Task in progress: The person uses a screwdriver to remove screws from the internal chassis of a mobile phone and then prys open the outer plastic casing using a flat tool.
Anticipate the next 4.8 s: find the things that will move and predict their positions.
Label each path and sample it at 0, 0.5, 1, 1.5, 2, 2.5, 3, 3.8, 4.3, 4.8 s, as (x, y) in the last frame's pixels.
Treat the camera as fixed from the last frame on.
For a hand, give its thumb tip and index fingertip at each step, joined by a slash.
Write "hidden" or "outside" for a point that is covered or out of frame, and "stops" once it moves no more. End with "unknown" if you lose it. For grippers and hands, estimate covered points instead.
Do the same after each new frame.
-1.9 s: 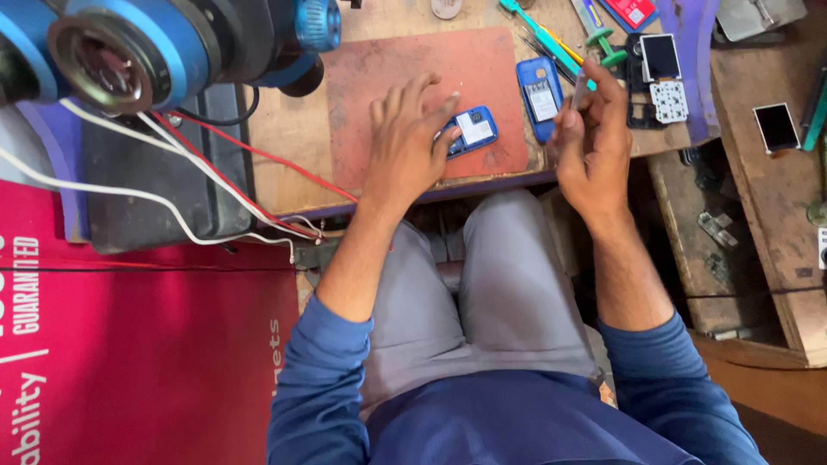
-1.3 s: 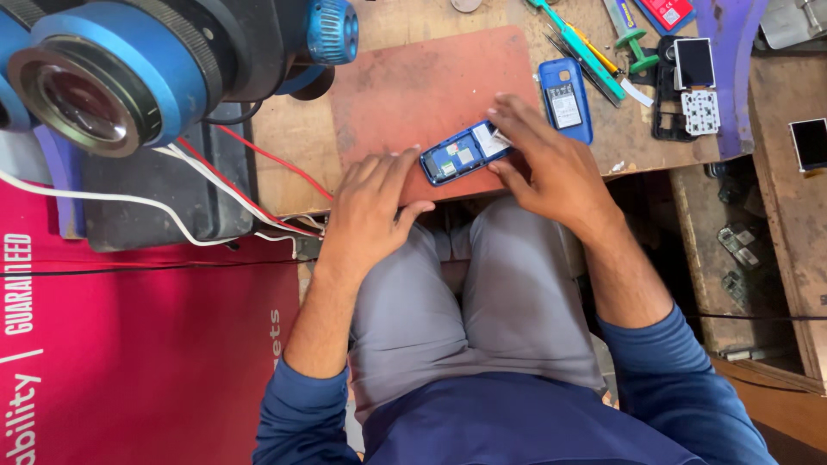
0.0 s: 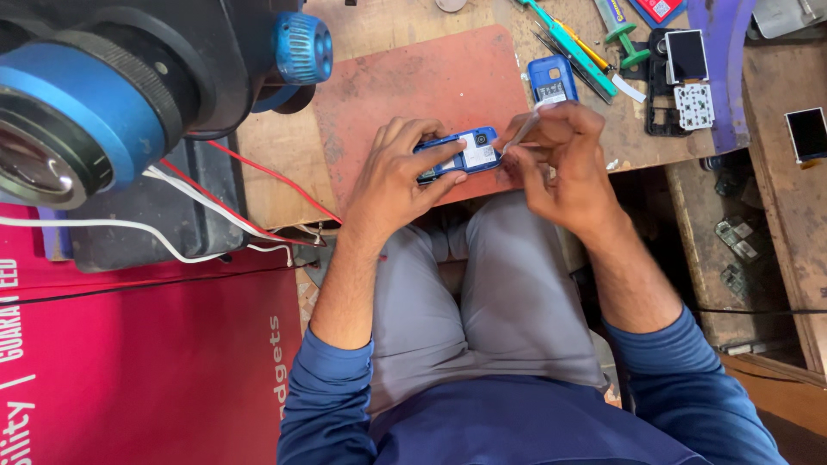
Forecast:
silver precision screwdriver: (519, 133) (499, 141) (517, 138) (548, 152) (527, 165) (510, 146) (507, 153) (565, 123) (592, 127) (595, 123)
left hand: (462, 181)/(462, 145) (462, 177)/(458, 144) (463, 187)/(462, 127) (461, 187)/(458, 130) (462, 184)/(459, 127) (461, 182)/(458, 128) (460, 181)/(458, 128) (458, 186)/(456, 132) stops
right hand: (510, 153)/(544, 108) (503, 152)/(504, 119) (516, 155)/(545, 116) (529, 162)/(585, 141) (510, 169)/(550, 159) (498, 156)/(523, 132) (500, 160)/(513, 136) (532, 139)/(589, 112) (592, 140)/(641, 95) (584, 131)/(656, 95)

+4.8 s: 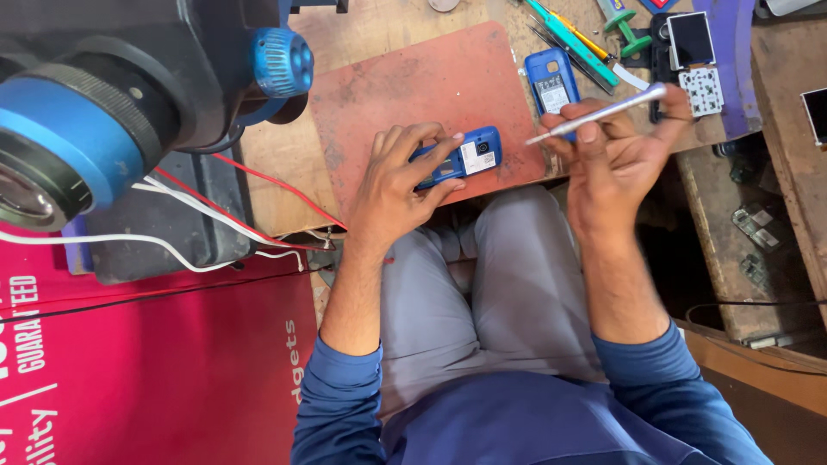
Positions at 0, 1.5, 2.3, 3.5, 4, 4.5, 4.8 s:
silver precision screwdriver: (597, 115) (456, 107) (446, 103) (584, 28) (584, 28) (584, 28) hidden
left hand: (463, 190)/(458, 136) (464, 178)/(420, 93) (466, 179)/(413, 92) (461, 170)/(417, 98) (450, 166)/(412, 99) (420, 183)/(397, 144) (417, 268)/(392, 219)
right hand: (586, 124)/(661, 82) (457, 126)/(466, 86) (448, 132)/(457, 80) unknown

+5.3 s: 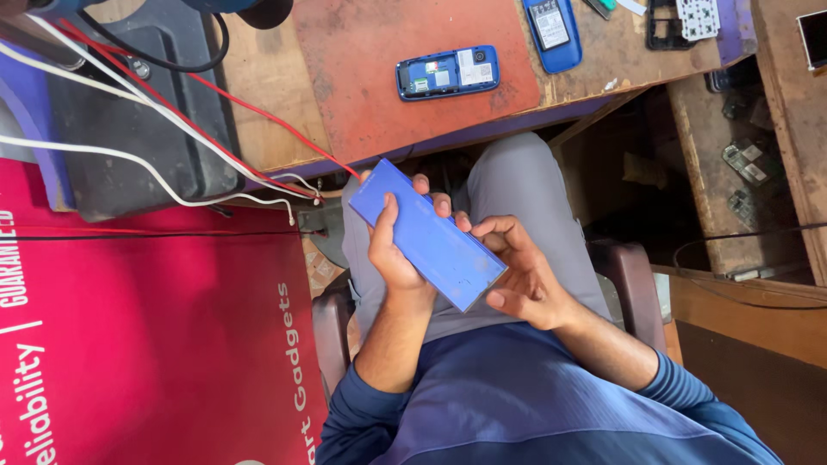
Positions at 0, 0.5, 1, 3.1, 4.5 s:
blue screwdriver bit case with gray tray: (428, 235) (429, 239) (439, 248) (460, 277) (472, 263)
blue screwdriver handle: hidden hidden hidden (474, 220) (489, 209)
left hand: (384, 198)/(394, 176) (387, 201)/(406, 179) (393, 198)/(447, 193) (434, 242)/(489, 236) (464, 265)/(478, 198)
right hand: (489, 296)/(476, 230) (500, 273)/(486, 225) (506, 242)/(493, 207) (577, 37)/(570, 42) (491, 198)/(525, 154)

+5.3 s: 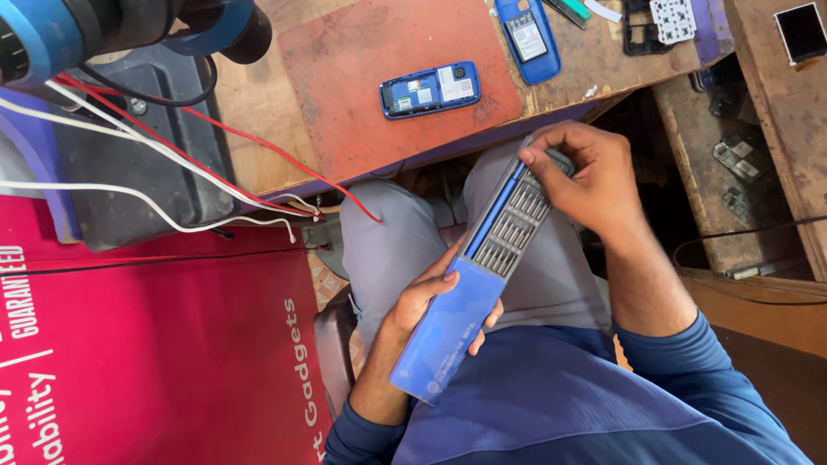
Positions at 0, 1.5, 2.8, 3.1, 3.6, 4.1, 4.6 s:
blue screwdriver bit case with gray tray: (478, 274) (473, 262) (472, 258) (473, 259) (472, 255) (463, 250) (464, 251)
blue screwdriver handle: (491, 217) (575, 211) hidden hidden hidden (535, 271) (546, 277)
left hand: (453, 274)/(486, 221) (450, 282)/(455, 254) (453, 280)/(451, 252) (454, 282)/(452, 251) (456, 276)/(451, 250) (447, 269)/(444, 246) (446, 270)/(445, 247)
right hand: (522, 157)/(531, 154) (529, 207)/(549, 174) (511, 221)/(511, 211) (502, 222)/(502, 209) (481, 229)/(485, 202) (532, 203)/(518, 209) (544, 203)/(526, 221)

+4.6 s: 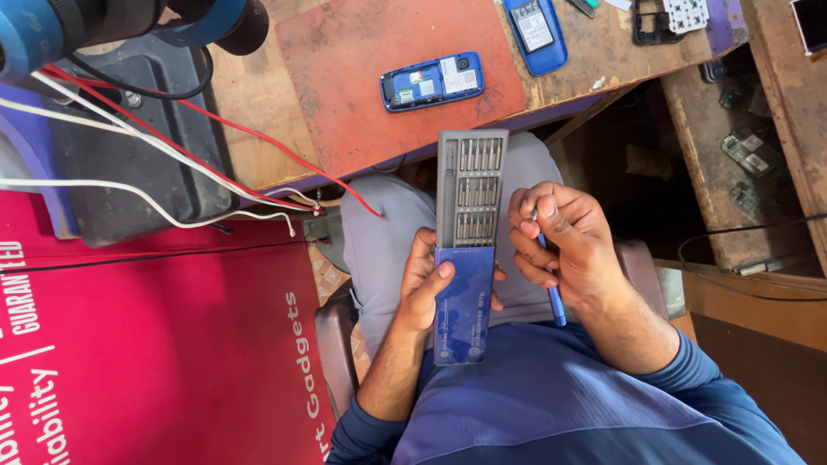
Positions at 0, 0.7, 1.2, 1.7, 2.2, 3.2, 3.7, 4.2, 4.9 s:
blue screwdriver bit case with gray tray: (467, 247) (467, 249) (468, 249) (467, 257) (349, 156) (305, 91) stops
blue screwdriver handle: (549, 274) (554, 287) (556, 289) (555, 258) (567, 246) (557, 272) (535, 214) (561, 223) (545, 177)
small metal screwdriver bit: (534, 214) (537, 228) (539, 231) (529, 198) (550, 179) (529, 223) (488, 235) (488, 231) (464, 183)
left hand: (448, 265)/(447, 242) (449, 266)/(449, 243) (448, 267)/(450, 241) (452, 267)/(446, 220) (342, 142)/(327, 113) (450, 222)/(431, 191) (477, 239)/(474, 230) (472, 234)/(478, 227) (465, 186)/(470, 173)
right hand: (549, 198)/(530, 217) (547, 208)/(531, 230) (549, 211)/(533, 233) (553, 188)/(543, 189) (571, 169)/(559, 171) (556, 217)/(547, 209) (523, 228)/(515, 202) (528, 238)/(492, 214) (567, 182)/(572, 163)

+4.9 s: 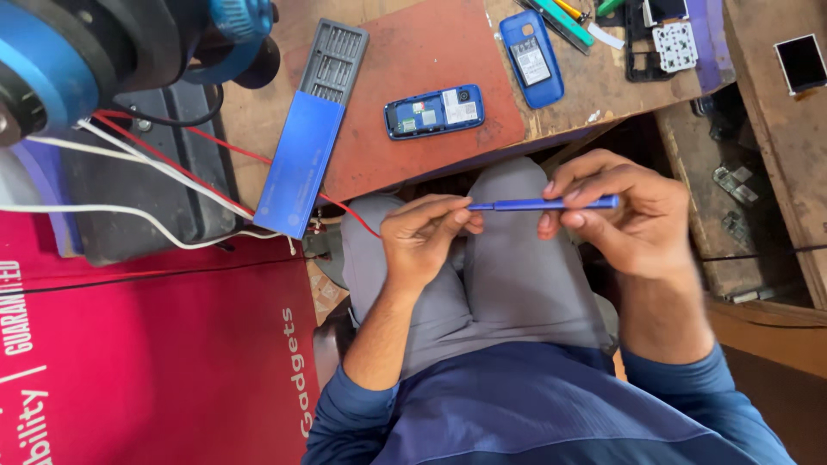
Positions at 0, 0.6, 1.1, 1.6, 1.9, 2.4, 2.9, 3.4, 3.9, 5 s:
blue screwdriver handle: (543, 204) (537, 85) (524, 87) (521, 87) (508, 84) (501, 89) (496, 90) (496, 83) (496, 90) (527, 48)
small metal screwdriver bit: (464, 208) (489, 120) (486, 121) (485, 121) (482, 120) hidden hidden hidden (482, 121) (464, 108)
left hand: (465, 210)/(470, 198) (454, 135)/(445, 102) (457, 141)/(446, 108) (457, 142)/(446, 108) (456, 141)/(446, 107) (455, 140)/(446, 106) (454, 139)/(445, 107) (453, 138)/(445, 104) (451, 138)/(444, 103) (464, 124)/(457, 103)
right hand: (564, 210)/(569, 192) (523, 100)/(582, 58) (513, 100)/(563, 59) (512, 99)/(554, 56) (503, 95)/(537, 55) (488, 103)/(511, 56) (498, 106)/(512, 64) (487, 107)/(506, 49) (491, 116)/(514, 59) (510, 72)/(582, 3)

